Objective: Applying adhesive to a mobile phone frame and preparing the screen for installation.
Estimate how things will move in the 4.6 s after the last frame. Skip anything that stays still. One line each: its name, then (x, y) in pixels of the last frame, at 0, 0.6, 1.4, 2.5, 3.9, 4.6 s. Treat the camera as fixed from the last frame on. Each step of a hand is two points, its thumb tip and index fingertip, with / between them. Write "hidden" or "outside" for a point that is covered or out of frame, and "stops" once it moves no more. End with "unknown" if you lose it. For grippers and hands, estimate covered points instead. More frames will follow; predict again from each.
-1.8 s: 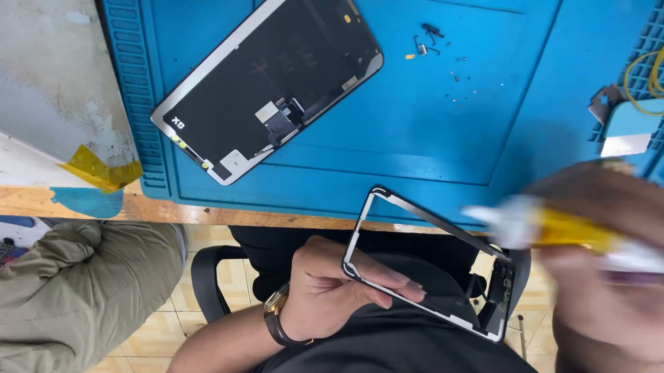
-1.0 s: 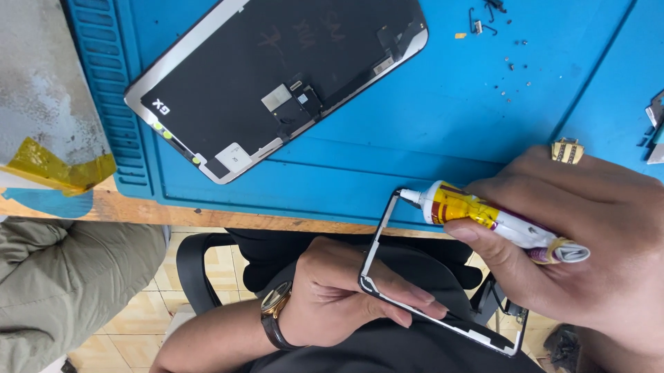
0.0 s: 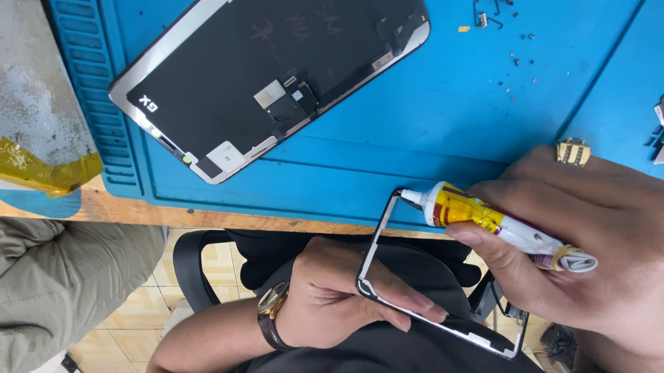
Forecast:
black and silver phone bezel frame: (445, 276) (446, 275) (446, 275) (449, 275) (465, 275) (469, 275)
yellow and white glue tube: (496, 224) (501, 223) (500, 243) (522, 259) (554, 273) (568, 280)
left hand: (414, 314)/(425, 303) (411, 318)/(425, 301) (416, 316)/(427, 307) (420, 310)/(432, 305) (437, 322)/(439, 307) (437, 314)/(441, 306)
right hand: (451, 237)/(472, 197) (452, 232)/(472, 200) (462, 250)/(487, 217) (490, 267)/(508, 232) (520, 276)/(543, 249) (534, 286)/(554, 258)

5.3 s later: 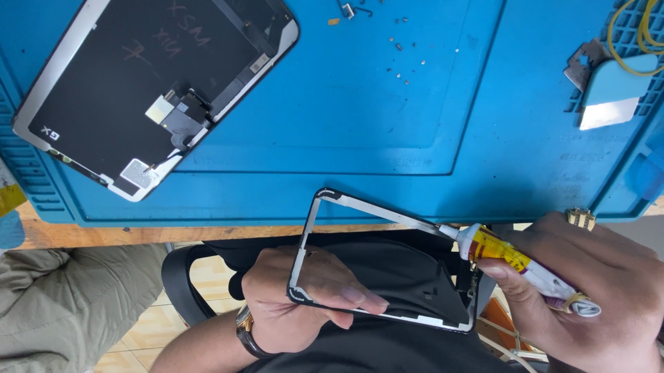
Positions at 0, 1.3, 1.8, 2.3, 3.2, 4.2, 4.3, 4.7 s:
black and silver phone bezel frame: (387, 262) (388, 262) (394, 264) (415, 318) (387, 302) outside outside (307, 321)
yellow and white glue tube: (519, 265) (539, 273) (588, 292) (632, 337) (573, 335) outside outside (516, 259)
left hand: (342, 302)/(358, 298) (351, 317)/(356, 293) (350, 311)/(362, 297) outside (334, 352)/(342, 317) outside outside outside/(287, 247)
right hand: (484, 277)/(510, 248) (493, 284)/(522, 269) (546, 281)/(558, 266) (634, 335)/(541, 295) (581, 349)/(536, 341) outside/(503, 351) outside/(540, 326) (471, 262)/(482, 230)

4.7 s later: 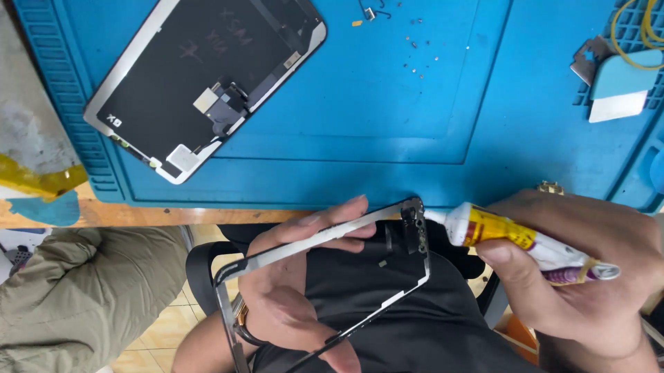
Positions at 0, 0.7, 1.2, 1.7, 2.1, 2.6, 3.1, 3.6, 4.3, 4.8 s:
black and silver phone bezel frame: (327, 287) (320, 256) (320, 254) (320, 255) (322, 257) (352, 257) (365, 257) (357, 256) (340, 263) (340, 260)
yellow and white glue tube: (521, 241) (481, 229) (478, 229) (487, 229) (496, 228) (494, 240) (493, 244) (544, 255) (467, 238) (465, 238)
left hand: outside/(310, 221) (315, 305)/(303, 217) (323, 309)/(305, 212) (327, 311)/(306, 213) (324, 310)/(309, 213) (347, 314)/(323, 234) (353, 309)/(330, 244) (352, 310)/(325, 232) (289, 260)/(340, 220) (286, 255)/(341, 220)
right hand: (477, 244)/(489, 217) (443, 242)/(450, 213) (447, 242)/(453, 208) (451, 240)/(462, 211) (461, 236)/(480, 234) (463, 246)/(478, 220) (463, 246)/(483, 218) (492, 249)/(511, 217) (430, 239)/(454, 205) (427, 242)/(452, 206)

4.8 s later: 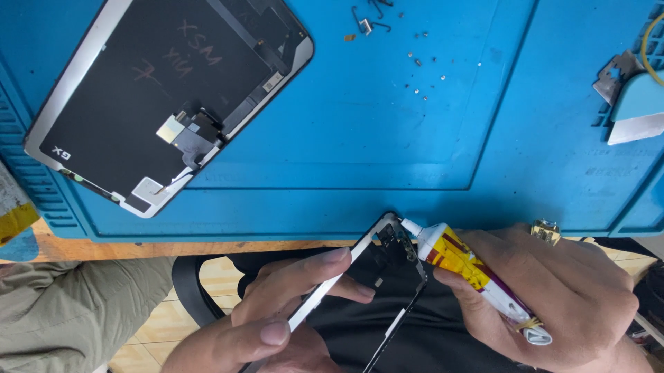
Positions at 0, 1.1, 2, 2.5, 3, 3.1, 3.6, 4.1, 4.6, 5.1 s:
yellow and white glue tube: (477, 278) (484, 282) (485, 295) (485, 296) (487, 301) (487, 303) (486, 304) (503, 309) stops
left hand: (280, 314)/(340, 259) (316, 346)/(324, 286) outside/(308, 316) (360, 365)/(321, 279) outside/(300, 312) outside/(301, 313) outside/(304, 314) (319, 345)/(326, 276) outside/(308, 323) outside/(301, 316)
right hand: (435, 280)/(462, 239) (441, 278)/(468, 247) (448, 291)/(473, 265) (449, 297)/(473, 269) (454, 301)/(474, 280) (454, 302)/(474, 278) (455, 303)/(473, 280) (468, 306)/(480, 281) stops

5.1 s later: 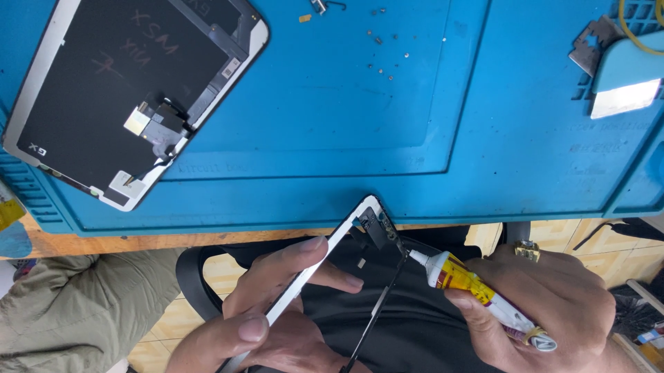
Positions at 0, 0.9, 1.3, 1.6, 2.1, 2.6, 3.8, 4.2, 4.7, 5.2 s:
black and silver phone bezel frame: (322, 303) (324, 301) (324, 301) (325, 301) (325, 303) (326, 304) outside outside outside outside
yellow and white glue tube: (487, 296) (492, 303) (496, 310) (499, 312) (498, 309) (497, 305) outside hidden hidden hidden
left hand: outside/(262, 305) (276, 323)/(319, 255) (267, 320)/(322, 247) (265, 323)/(322, 247) (303, 339)/(304, 273) (277, 324)/(317, 255) outside outside unknown

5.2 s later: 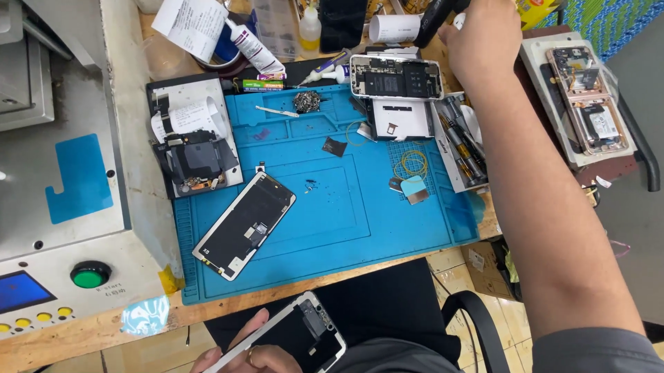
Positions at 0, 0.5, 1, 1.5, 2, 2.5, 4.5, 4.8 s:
black and silver phone bezel frame: (286, 349) (288, 342) (284, 344) (299, 356) outside outside outside outside
black phone screen panel: (245, 225) (245, 225) (245, 225) (245, 225) (245, 225) (245, 225) hidden (409, 193)
right hand: (445, 27)/(466, 8) (439, 45)/(459, 36) (438, 69)/(451, 55) (394, 287)/(383, 254) (378, 367)/(358, 293) outside/(302, 326) unknown

